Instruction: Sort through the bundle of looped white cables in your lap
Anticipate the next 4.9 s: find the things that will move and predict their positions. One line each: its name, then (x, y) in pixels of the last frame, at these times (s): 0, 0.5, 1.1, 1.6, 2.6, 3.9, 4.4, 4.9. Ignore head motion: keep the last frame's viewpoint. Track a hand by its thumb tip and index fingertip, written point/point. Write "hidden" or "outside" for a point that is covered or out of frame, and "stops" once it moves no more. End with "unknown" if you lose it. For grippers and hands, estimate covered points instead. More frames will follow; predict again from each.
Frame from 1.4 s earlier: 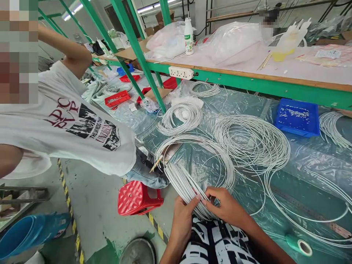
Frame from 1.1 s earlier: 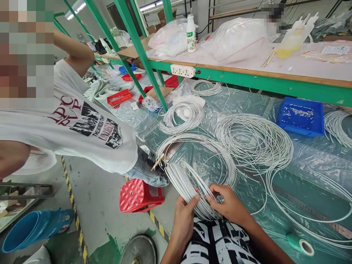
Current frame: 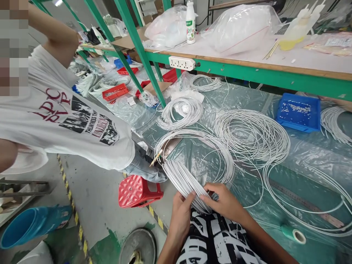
bundle of looped white cables: (188, 186) (188, 185) (190, 185) (190, 184) (189, 184) (194, 181) stops
right hand: (200, 195)/(206, 200) (203, 195)/(207, 200) (205, 194)/(210, 200) (206, 191)/(211, 198) (202, 194)/(207, 199) (207, 190)/(207, 189) (206, 191)/(208, 190) (204, 195)/(207, 193)

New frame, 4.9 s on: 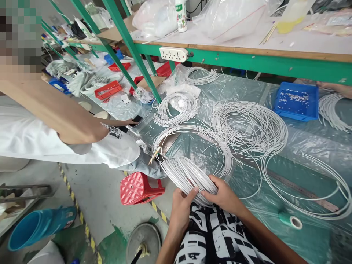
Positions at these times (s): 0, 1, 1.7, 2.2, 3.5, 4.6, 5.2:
left hand: (197, 186)/(197, 180) (198, 186)/(197, 182) (198, 187)/(197, 185) (196, 190)/(197, 184) (198, 188)/(198, 184) (198, 188)/(197, 185) (196, 188)/(195, 187)

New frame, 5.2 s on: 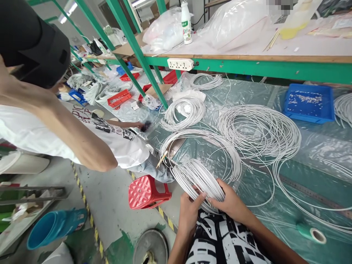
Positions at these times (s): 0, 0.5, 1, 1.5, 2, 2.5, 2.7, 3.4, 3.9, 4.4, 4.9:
left hand: (205, 191)/(204, 191) (203, 193)/(202, 187) (205, 192)/(203, 188) (203, 192)/(201, 187) (199, 192)/(197, 186) (203, 192)/(202, 189) (203, 192)/(202, 190) (202, 192)/(199, 188) (200, 193)/(199, 188) (202, 195)/(200, 190) (201, 195)/(198, 193)
right hand: (210, 197)/(210, 188) (210, 196)/(210, 186) (208, 198)/(211, 192) (207, 198)/(207, 184) (209, 195)/(204, 192) (205, 196)/(202, 190) (205, 196)/(204, 192) (209, 193)/(206, 190) (203, 197)/(199, 185) (205, 201)/(202, 189) (208, 193)/(206, 187)

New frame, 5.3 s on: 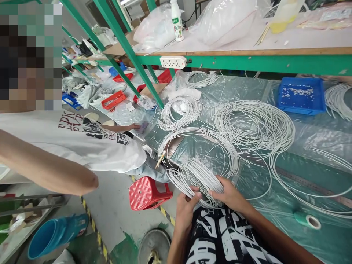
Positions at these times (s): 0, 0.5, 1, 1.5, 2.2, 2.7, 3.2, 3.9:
left hand: (202, 191)/(198, 189) (199, 190)/(198, 187) (201, 188)/(199, 185) (198, 189)/(197, 187) (201, 189)/(202, 186) (200, 193)/(202, 187) (205, 191)/(209, 192) (205, 190)/(209, 187)

